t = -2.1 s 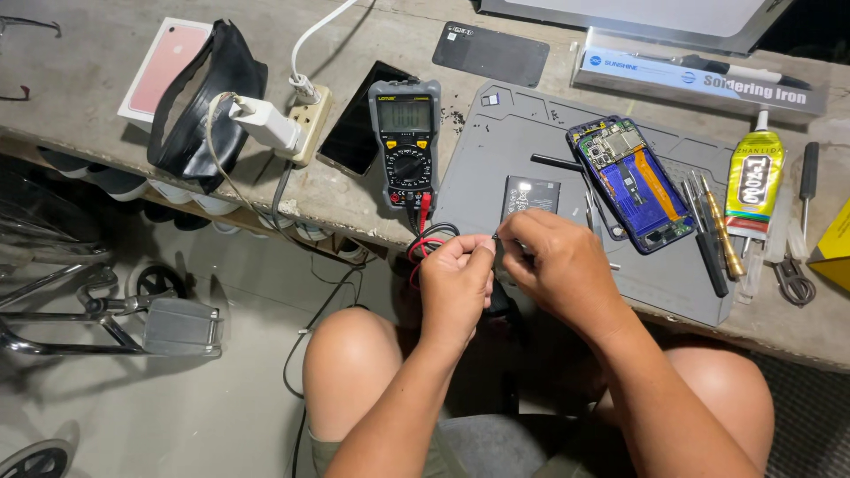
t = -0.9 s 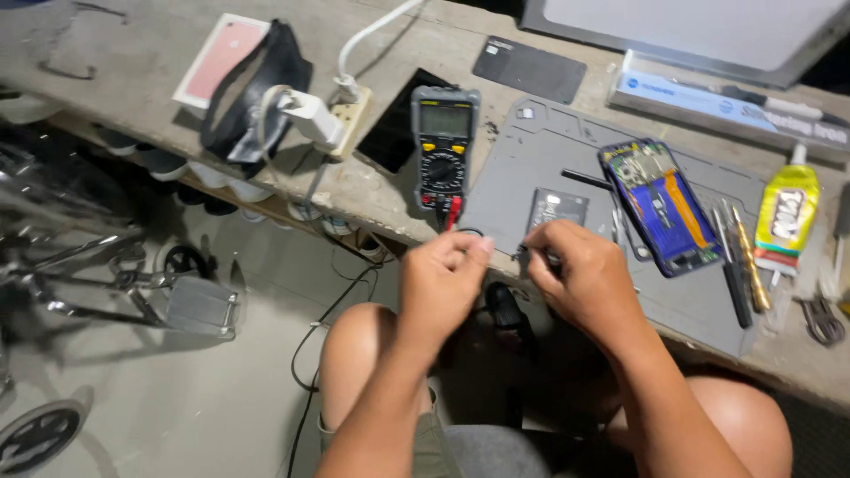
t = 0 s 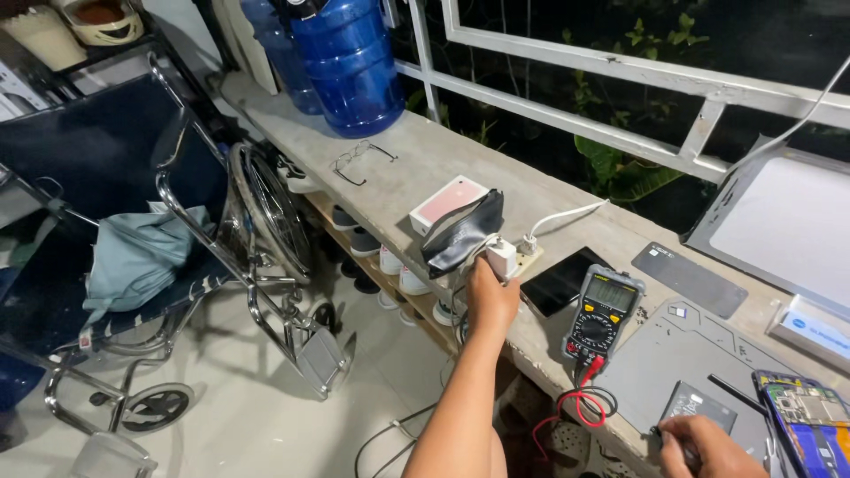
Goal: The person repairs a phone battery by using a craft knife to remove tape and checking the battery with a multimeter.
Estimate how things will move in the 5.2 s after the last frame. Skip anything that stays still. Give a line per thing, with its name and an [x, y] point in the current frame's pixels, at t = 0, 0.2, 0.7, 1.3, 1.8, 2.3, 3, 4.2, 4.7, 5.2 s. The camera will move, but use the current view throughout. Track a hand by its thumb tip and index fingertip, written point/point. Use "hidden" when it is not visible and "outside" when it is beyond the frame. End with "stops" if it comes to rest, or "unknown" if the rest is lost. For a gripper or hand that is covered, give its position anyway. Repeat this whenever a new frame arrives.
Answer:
white USB charger with plug adapter: [502, 259] [503, 261] [502, 269] [503, 273] [476, 264] [476, 247] [467, 232] [479, 237] stops
left hand: [516, 279]/[495, 265] [517, 280]/[496, 269] [515, 290]/[491, 269] [508, 296]/[494, 285] [494, 275]/[470, 266] [463, 235]/[471, 231] [477, 244]/[471, 240] [528, 319]/[530, 318] unknown
right hand: [669, 443]/[658, 431] [643, 429]/[625, 413] [534, 292]/[535, 259] [510, 295]/[530, 276] [511, 302]/[522, 279] [531, 388]/[526, 363] [535, 427]/[526, 408] [586, 452]/[579, 428] [755, 465]/[740, 454] [773, 458]/[757, 439]

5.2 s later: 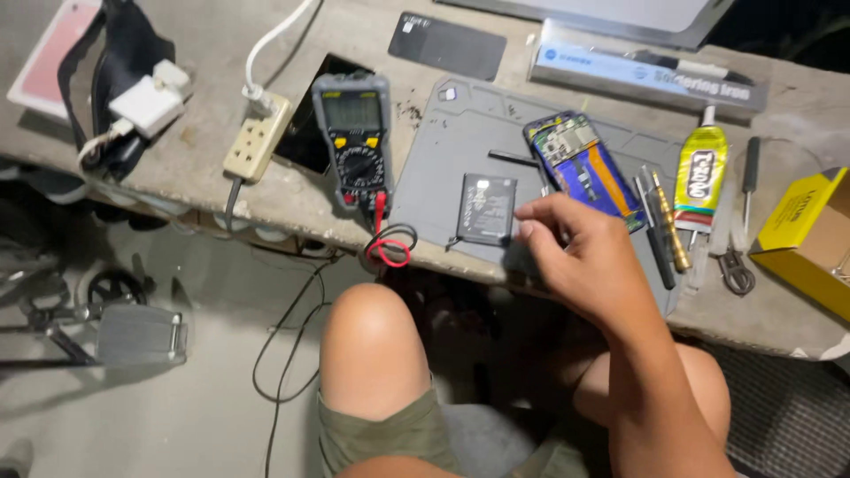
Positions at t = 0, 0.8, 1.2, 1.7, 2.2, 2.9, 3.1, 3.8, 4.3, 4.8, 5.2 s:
black phone battery: [486, 210] [479, 213] [487, 210] [500, 184] stops
silver craft knife: hidden [511, 242] [503, 235] [518, 222] [521, 233] [515, 218] [508, 216] [502, 240] [501, 239] [503, 237] [517, 229]
right hand: [531, 227]/[517, 215] [512, 255]/[497, 229] [503, 242]/[492, 228] [519, 230]/[510, 214] [530, 250]/[514, 229] [523, 236]/[510, 216] [520, 235]/[509, 216] [519, 251]/[509, 243] [519, 250]/[510, 246] [522, 250]/[512, 244] [535, 235]/[528, 223]

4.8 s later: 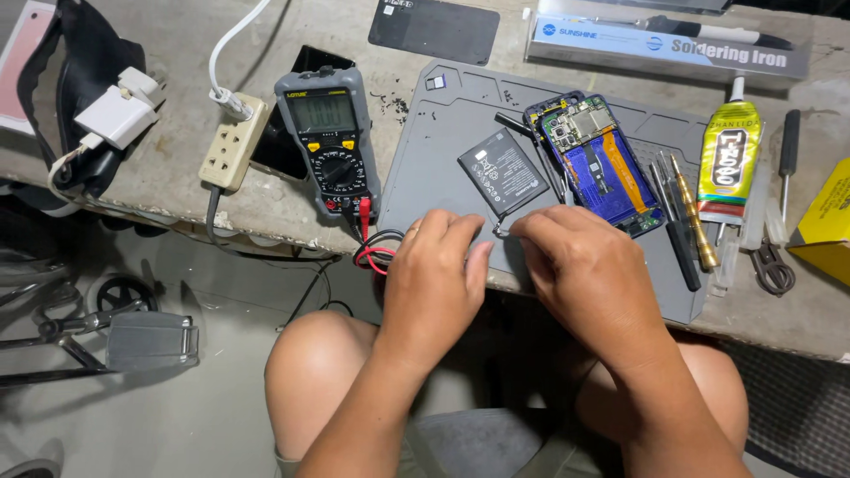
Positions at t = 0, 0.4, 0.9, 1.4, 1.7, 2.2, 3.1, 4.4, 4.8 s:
black phone battery: [503, 173] [501, 174] [490, 174] [488, 173] stops
silver craft knife: [507, 234] [523, 223] [517, 218] [507, 216] [508, 216] [514, 211] [476, 220] [581, 206] [581, 208]
left hand: [487, 245]/[485, 220] [516, 233]/[490, 182] [485, 229]/[474, 188] [481, 278]/[474, 232] [499, 281]/[474, 223] [509, 280]/[470, 237] [496, 292]/[449, 221] [507, 290]/[448, 227] [503, 289]/[449, 224]
right hand: [530, 248]/[518, 241] [544, 230]/[536, 217] [531, 228]/[520, 213] [529, 224]/[512, 209] [524, 222]/[511, 211] [529, 224]/[512, 206] [502, 213]/[484, 217] [473, 229]/[470, 225] [471, 228]/[469, 225]

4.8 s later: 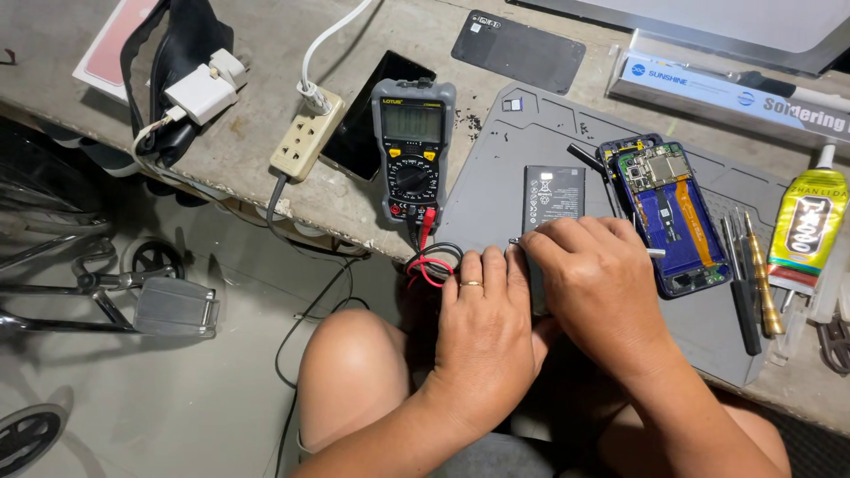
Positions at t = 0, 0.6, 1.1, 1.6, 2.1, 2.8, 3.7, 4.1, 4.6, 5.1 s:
left hand: [553, 319]/[509, 246] [550, 324]/[509, 247] [538, 327]/[508, 246] [531, 328]/[508, 249] [532, 327]/[509, 250] stops

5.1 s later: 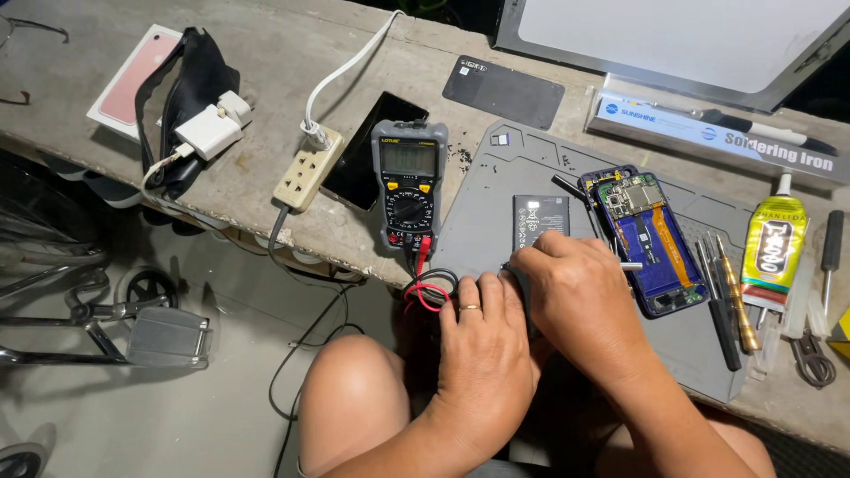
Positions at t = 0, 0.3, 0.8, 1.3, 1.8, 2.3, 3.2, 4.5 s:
silver craft knife: [631, 266] [632, 263] [632, 265] [632, 264] [641, 269] [649, 285] [640, 276] [637, 267]
left hand: [524, 344]/[500, 274] [524, 344]/[501, 275] [523, 344]/[500, 275] [523, 345]/[501, 275] [536, 350]/[501, 273] [542, 353]/[501, 273] [530, 350]/[499, 271] [526, 347]/[499, 273]
right hand: [526, 266]/[529, 277] [523, 265]/[532, 277] [520, 267]/[530, 278] [523, 266]/[531, 279] [540, 269]/[529, 274] [548, 272]/[532, 262] [535, 280]/[530, 276] [531, 280]/[531, 277]

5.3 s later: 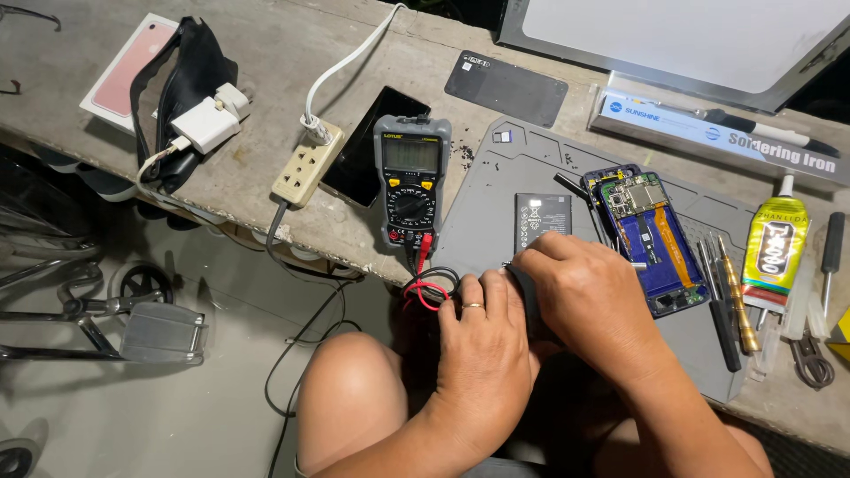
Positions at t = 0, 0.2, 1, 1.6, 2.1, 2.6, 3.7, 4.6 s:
silver craft knife: [639, 266] [640, 266] [638, 267] [641, 268] [639, 265] [640, 265] [541, 245] hidden
left hand: [527, 344]/[499, 271] [526, 344]/[500, 270] [524, 343]/[499, 272] [527, 343]/[499, 269] [524, 339]/[500, 269] [529, 341]/[500, 270] [540, 349]/[498, 269] [501, 272]/[495, 266]
right hand: [539, 276]/[541, 281] [541, 273]/[540, 281] [540, 276]/[540, 280] [545, 269]/[539, 277] [542, 269]/[538, 277] [540, 272]/[543, 280] [556, 255]/[543, 247] [547, 262]/[547, 242]

